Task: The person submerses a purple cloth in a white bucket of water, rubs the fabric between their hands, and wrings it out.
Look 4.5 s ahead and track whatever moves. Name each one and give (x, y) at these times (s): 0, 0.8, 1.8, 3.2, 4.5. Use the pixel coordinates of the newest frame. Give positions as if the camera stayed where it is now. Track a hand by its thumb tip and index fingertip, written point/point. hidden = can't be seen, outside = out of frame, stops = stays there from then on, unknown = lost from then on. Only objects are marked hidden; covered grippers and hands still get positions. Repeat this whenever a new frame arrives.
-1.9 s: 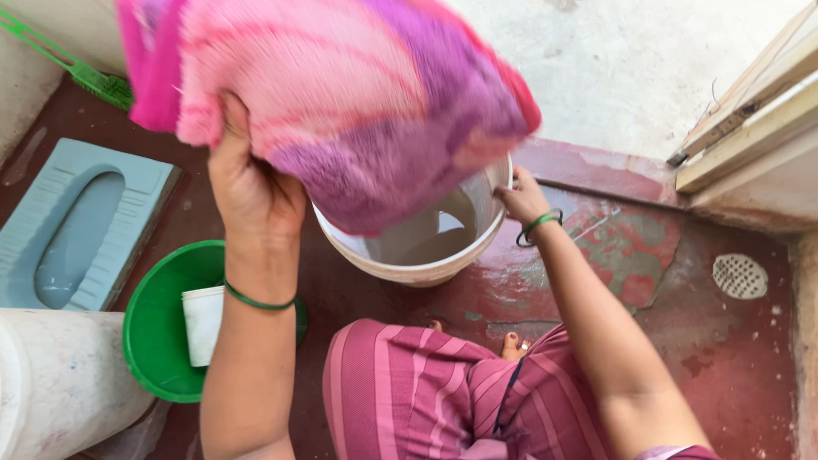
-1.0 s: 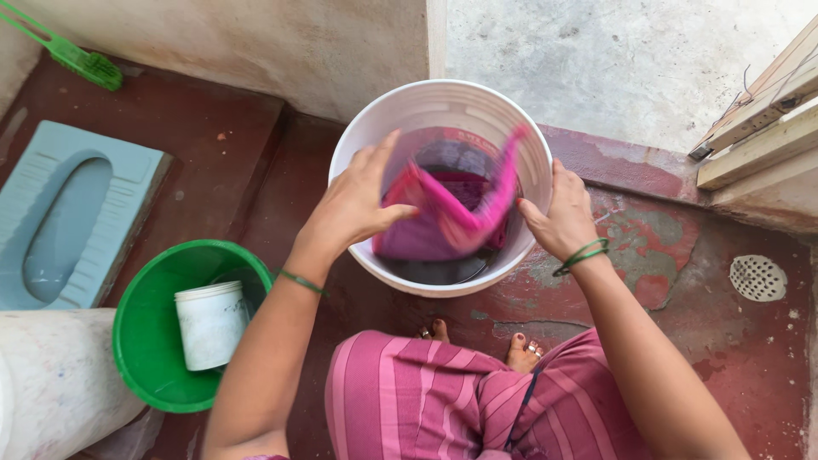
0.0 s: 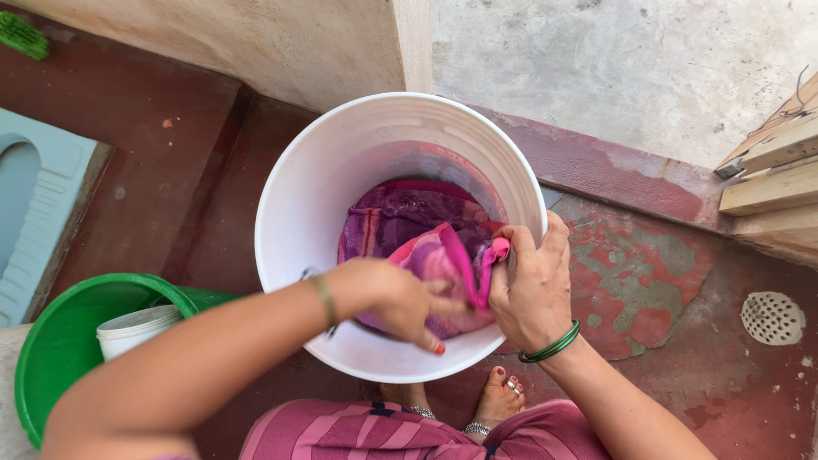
pink and purple cloth: (422, 249) (401, 214) (403, 229) (399, 243) (402, 256)
large white bucket: (401, 238) (388, 216) (391, 227) stops
left hand: (441, 355)/(473, 303) (437, 299)/(437, 269) (457, 284)/(452, 235) (381, 291)/(392, 285) (432, 295)/(454, 272)
right hand: (499, 260)/(503, 231) (485, 244)/(482, 203) (489, 249)/(483, 223) (483, 249)/(483, 225) (482, 251)/(482, 229)

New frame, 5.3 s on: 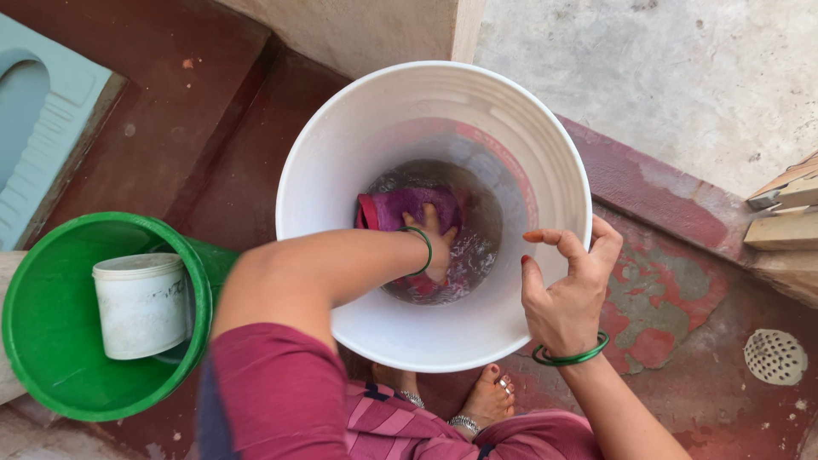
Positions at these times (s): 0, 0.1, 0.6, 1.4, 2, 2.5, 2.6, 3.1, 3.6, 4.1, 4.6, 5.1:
pink and purple cloth: (409, 230) (410, 233) (410, 215) (495, 453) (495, 453) (472, 325) (463, 300) (473, 293) (480, 312) (490, 310) (494, 298) (482, 319)
large white bucket: (433, 217) (431, 221) (434, 215) (547, 299) (511, 320) (523, 339) (521, 338) (518, 323) (521, 352) (516, 336) (518, 330) (517, 337)
left hand: (437, 286)/(451, 226) (431, 285)/(447, 226) (408, 259)/(446, 203) (470, 247)/(474, 244) (439, 374)/(431, 337) (431, 342)/(446, 300) (429, 343)/(443, 296) (433, 357)/(441, 294) stops
right hand: (527, 263)/(533, 239) (524, 265)/(530, 241) (538, 263)/(537, 237) (545, 448)/(533, 428) outside/(562, 457) (467, 279)/(481, 229) (450, 273)/(465, 224) (444, 301)/(443, 279) (430, 303)/(429, 276) (481, 347)/(493, 327) (451, 314)/(433, 269) (513, 315)/(485, 283)

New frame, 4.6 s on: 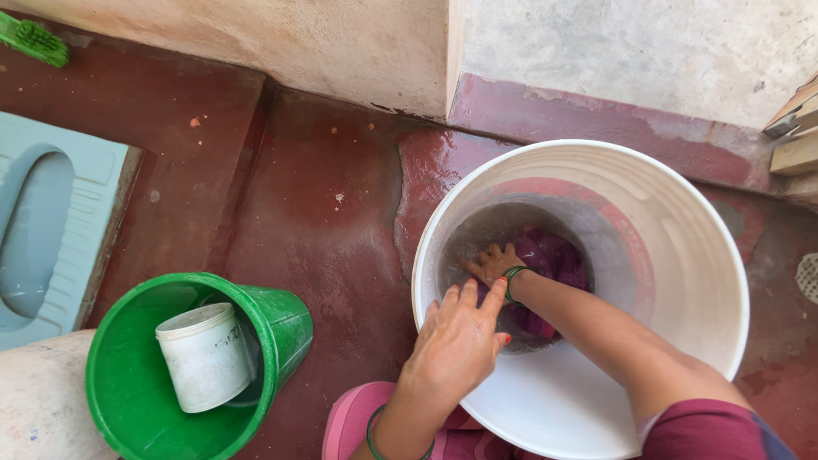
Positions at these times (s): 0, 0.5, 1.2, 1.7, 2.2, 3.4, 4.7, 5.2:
pink and purple cloth: (539, 275) (536, 295) (514, 285) (519, 304) (513, 304) (508, 267) (503, 291) (510, 289)
right hand: (496, 302)/(468, 262) (560, 288)/(523, 264) (511, 277)/(508, 230) (510, 317)/(523, 308) (536, 303)/(516, 255) (504, 333)/(468, 303) (466, 257)/(468, 243) (501, 264)/(511, 247)

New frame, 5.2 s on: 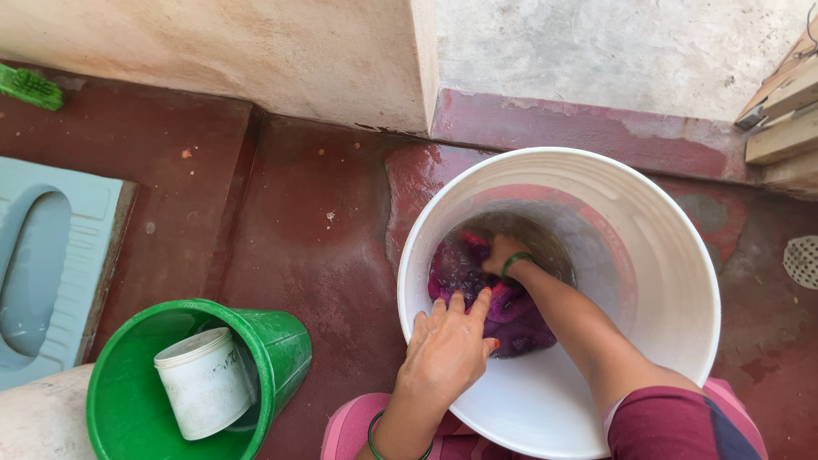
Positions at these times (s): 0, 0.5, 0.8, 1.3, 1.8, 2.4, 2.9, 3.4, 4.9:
pink and purple cloth: (492, 291) (492, 308) (494, 292) (497, 280) (501, 304) (525, 285) (514, 287) (509, 285) (501, 274)
large white bucket: (557, 302) (556, 299) (555, 297) (556, 300) (558, 295) (561, 293) (538, 296) (538, 296) (524, 286)
left hand: (495, 346)/(482, 287) (494, 345)/(480, 287) (493, 346)/(482, 286) (494, 348)/(483, 289) (491, 331)/(476, 279) (497, 317)/(481, 277) (476, 219)/(472, 211) (492, 252)/(486, 235) (509, 288)/(529, 261)
right hand: (485, 268)/(495, 252) (471, 304)/(474, 292) (455, 313)/(459, 304) (497, 245)/(496, 231) (484, 293)/(459, 271) (583, 289)/(555, 280) (573, 301)/(560, 287) (566, 265)/(556, 247) (566, 246)/(555, 225)

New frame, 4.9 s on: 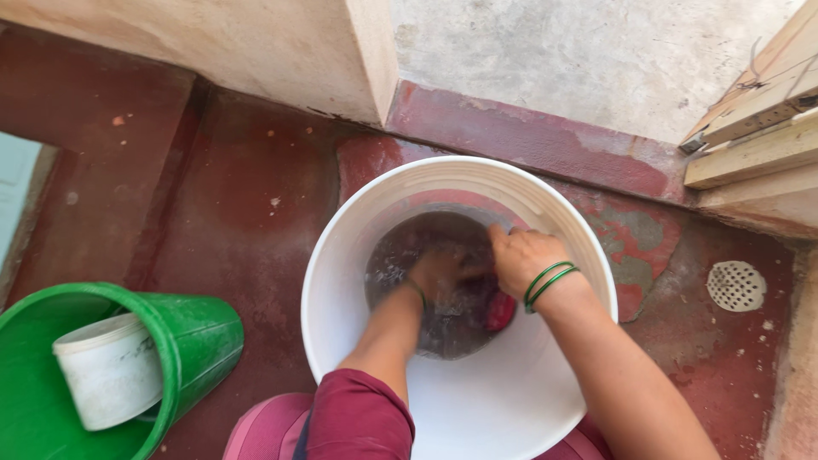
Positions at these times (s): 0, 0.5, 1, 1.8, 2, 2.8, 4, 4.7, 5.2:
pink and purple cloth: (454, 281) (450, 288) (435, 283) (443, 306) (443, 310) (432, 298) (460, 301) (468, 295) (480, 330)
large white bucket: (458, 307) (455, 317) (455, 313) (452, 320) (451, 317) (449, 299) (490, 346) (481, 382) (481, 382)
left hand: (460, 297)/(483, 270) (451, 338)/(446, 323) (448, 333)/(467, 322) (457, 302)/(465, 278) (444, 357)/(451, 341) (459, 287)/(460, 279) (433, 240)/(442, 228) (428, 240)/(438, 226) (454, 236)/(454, 215)
right hand: (509, 265)/(501, 243) (505, 258)/(507, 237) (501, 264)/(509, 237) (497, 265)/(506, 240) (495, 263)/(504, 237) (491, 261)/(503, 234) (395, 275)/(401, 248) (471, 292)/(494, 268) (530, 251)/(524, 232)

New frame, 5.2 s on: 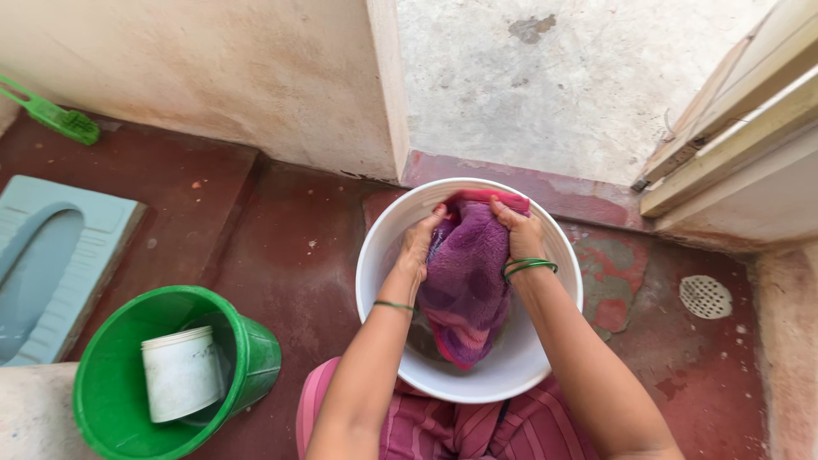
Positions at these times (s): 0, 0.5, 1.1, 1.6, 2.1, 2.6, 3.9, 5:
pink and purple cloth: (467, 275) (457, 249) (449, 271) (446, 245) (462, 272) (481, 265) (471, 255) (466, 271)
left hand: (444, 207)/(445, 205) (446, 212)/(432, 227) (445, 216)/(439, 222) (453, 245)/(437, 238) (459, 214)/(456, 211) (485, 242)/(470, 248) (471, 221)/(479, 241) (457, 279)/(448, 280)
right hand: (491, 203)/(488, 196) (451, 236)/(461, 240) (456, 250)/(461, 246) (469, 216)/(460, 210) (458, 229)/(457, 219) (533, 188)/(516, 202) (496, 184)/(477, 196) (503, 201)/(490, 201)

